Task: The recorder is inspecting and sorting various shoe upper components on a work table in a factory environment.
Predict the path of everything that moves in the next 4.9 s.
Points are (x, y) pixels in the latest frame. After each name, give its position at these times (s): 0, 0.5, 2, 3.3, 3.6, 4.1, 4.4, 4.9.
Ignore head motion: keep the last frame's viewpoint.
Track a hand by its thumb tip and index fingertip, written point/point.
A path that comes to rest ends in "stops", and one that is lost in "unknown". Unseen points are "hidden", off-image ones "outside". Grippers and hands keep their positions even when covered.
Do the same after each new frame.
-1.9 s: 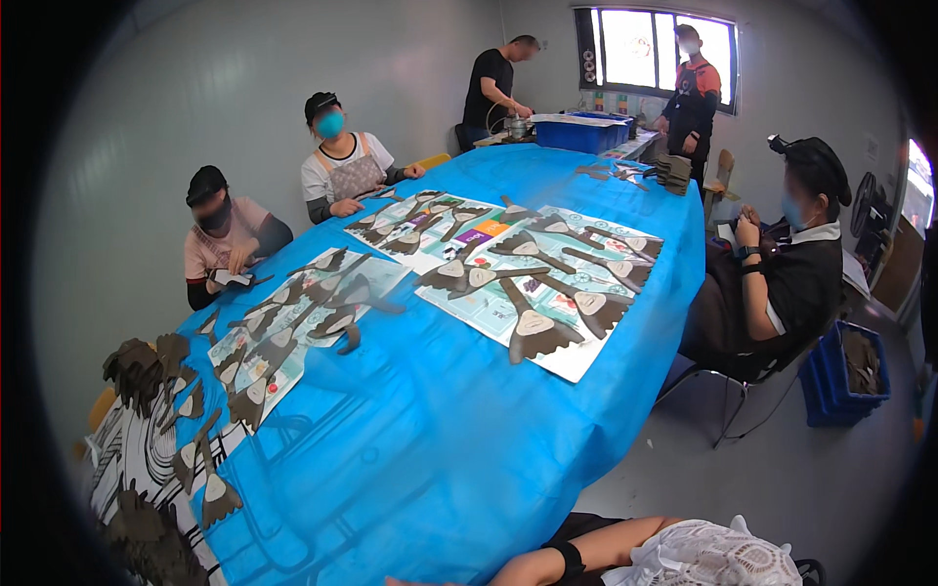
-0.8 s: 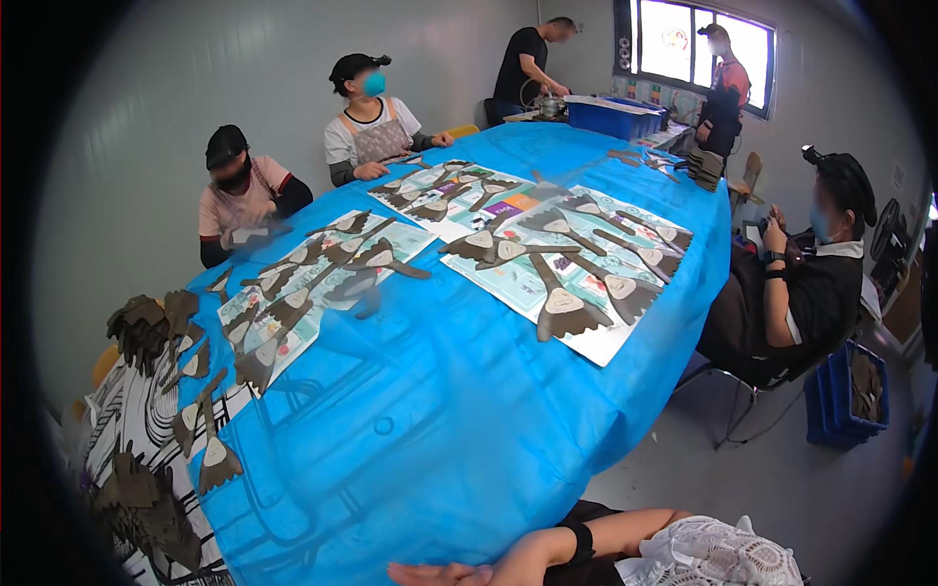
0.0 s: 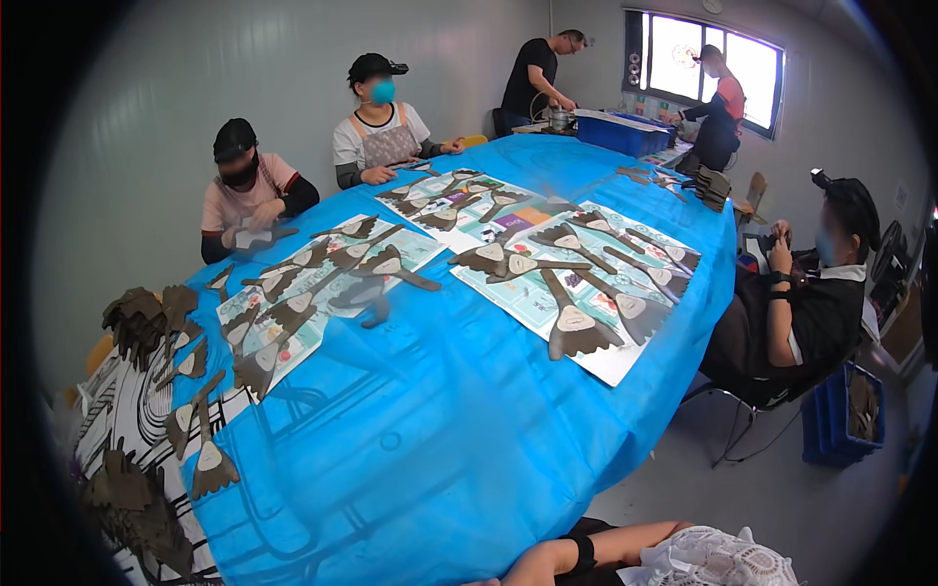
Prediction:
left hand: outside/(506, 585) outside/(495, 583) outside/(522, 575) outside outside stops

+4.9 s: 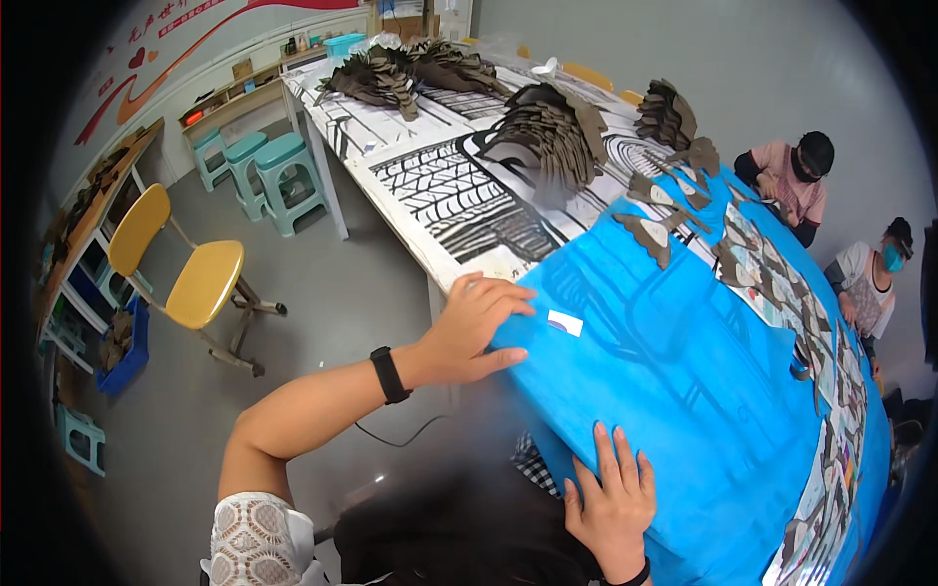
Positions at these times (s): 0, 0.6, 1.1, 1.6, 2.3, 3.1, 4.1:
stack of dark brown shoe upper pieces: (545, 135) (545, 135) (549, 141) (552, 137) (553, 145) (553, 143) (655, 264)
left hand: (524, 343)/(524, 308) (582, 133)/(574, 146) (579, 159)/(539, 155) (585, 159)/(535, 157) (553, 127)/(556, 148) (550, 148)/(546, 152) (605, 300)/(632, 270)
right hand: (574, 484)/(583, 468) (561, 507)/(569, 482) (562, 502)/(571, 478) (561, 496)/(571, 475) (556, 501)/(570, 476) (561, 500)/(569, 475) (648, 519)/(641, 502)

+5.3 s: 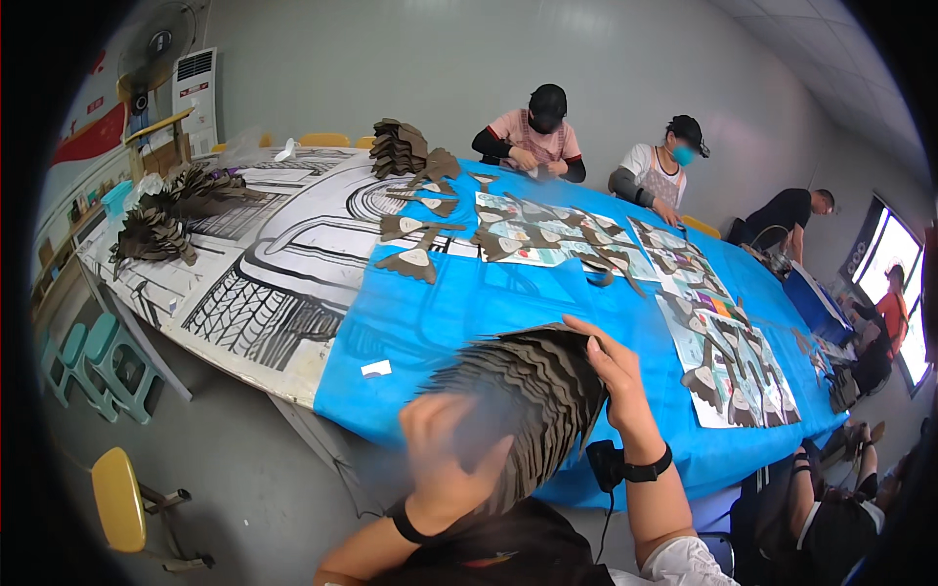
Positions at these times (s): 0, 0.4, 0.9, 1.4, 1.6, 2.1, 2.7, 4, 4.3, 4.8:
left hand: (500, 430)/(454, 391) (546, 404)/(553, 368) (531, 406)/(537, 387) (539, 401)/(552, 370) (532, 405)/(538, 390) (529, 400)/(536, 375) (532, 400)/(537, 370) (528, 398)/(535, 369) (529, 396)/(528, 363) (529, 403)/(536, 387)
right hand: (591, 341)/(571, 325) (577, 363)/(566, 326) (589, 358)/(572, 324) (561, 383)/(562, 330) (577, 374)/(567, 329) (584, 370)/(570, 328) (563, 388)/(562, 331) (564, 380)/(566, 330) (552, 390)/(564, 331) (573, 381)/(571, 332)

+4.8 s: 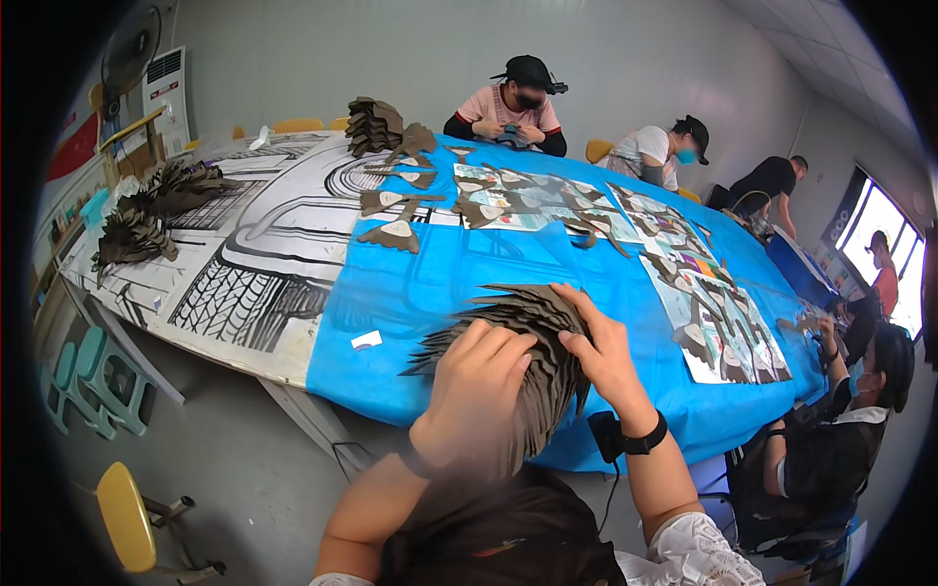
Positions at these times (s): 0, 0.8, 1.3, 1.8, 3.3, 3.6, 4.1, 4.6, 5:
left hand: (524, 359)/(530, 342) (521, 362)/(530, 339) (522, 366)/(523, 362) (520, 361)/(524, 353) (506, 381)/(516, 369) (505, 378)/(519, 361) (503, 372)/(527, 340) (509, 377)/(524, 361) (513, 375)/(526, 350)
right hand: (566, 337)/(561, 287) (553, 344)/(556, 282) (560, 342)/(554, 285) (579, 331)/(563, 285) (560, 347)/(556, 283) (566, 339)/(560, 277) (542, 356)/(550, 289) (554, 347)/(555, 290) (533, 361)/(548, 290)

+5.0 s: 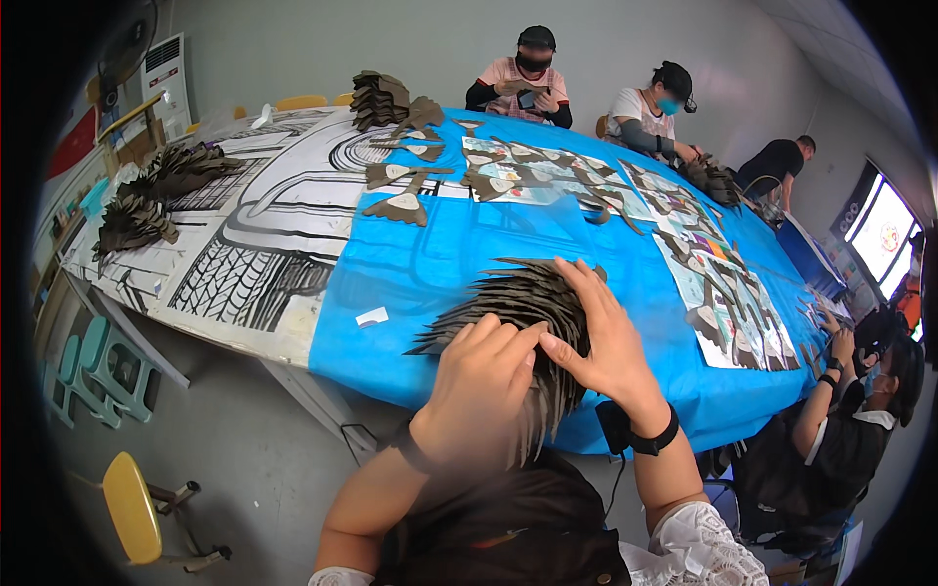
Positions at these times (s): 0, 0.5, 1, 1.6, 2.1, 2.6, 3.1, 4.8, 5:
stack of dark brown shoe upper pieces: (519, 341) (521, 343) (528, 341) (523, 343) (516, 343) (514, 345) (512, 349) (500, 379) (466, 415)
left hand: (527, 354)/(541, 328) (522, 358)/(542, 330) (506, 353)/(525, 335) (505, 360)/(516, 351) (511, 379)/(518, 367) (506, 384)/(518, 355) (487, 391)/(497, 380) (456, 492)/(457, 418) (448, 494)/(451, 420)
right hand: (548, 340)/(564, 265) (559, 337)/(561, 264) (569, 336)/(560, 263) (560, 340)/(556, 267) (550, 342)/(539, 277) (544, 342)/(540, 281) (538, 346)/(540, 287) (529, 471)/(526, 433) (502, 516)/(482, 511)

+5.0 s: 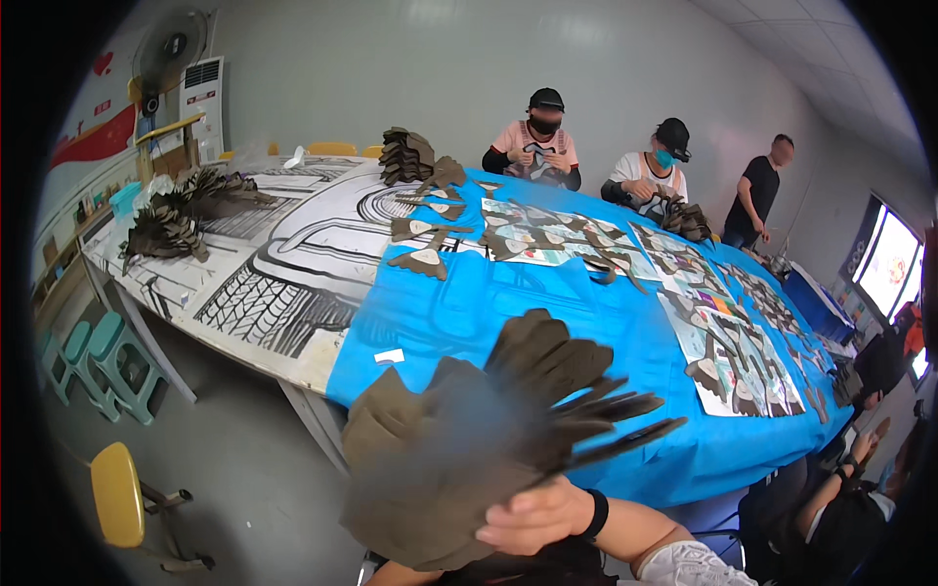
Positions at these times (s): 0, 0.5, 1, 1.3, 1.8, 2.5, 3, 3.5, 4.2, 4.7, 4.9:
stack of dark brown shoe upper pieces: (469, 447) (356, 367) (250, 289) (251, 208) (296, 235) (301, 241) stops
left hand: (446, 517)/(455, 454) (351, 463)/(368, 404) (223, 340)/(241, 311) (224, 240)/(244, 226) (273, 244)/(272, 249) (248, 239)/(254, 253) (487, 471)/(489, 453) (485, 439)/(481, 421) (517, 463)/(516, 445) (456, 502)/(483, 493) (532, 349)/(518, 286)
right hand: (495, 538)/(477, 528) (405, 466)/(343, 430) (502, 425)/(490, 398) (512, 447)/(512, 402) (508, 449)/(507, 401) (511, 451)/(511, 403) (514, 444)/(513, 404) (508, 450)/(508, 399) (509, 445)/(513, 393) (695, 371)/(704, 339) (616, 383)/(593, 356)

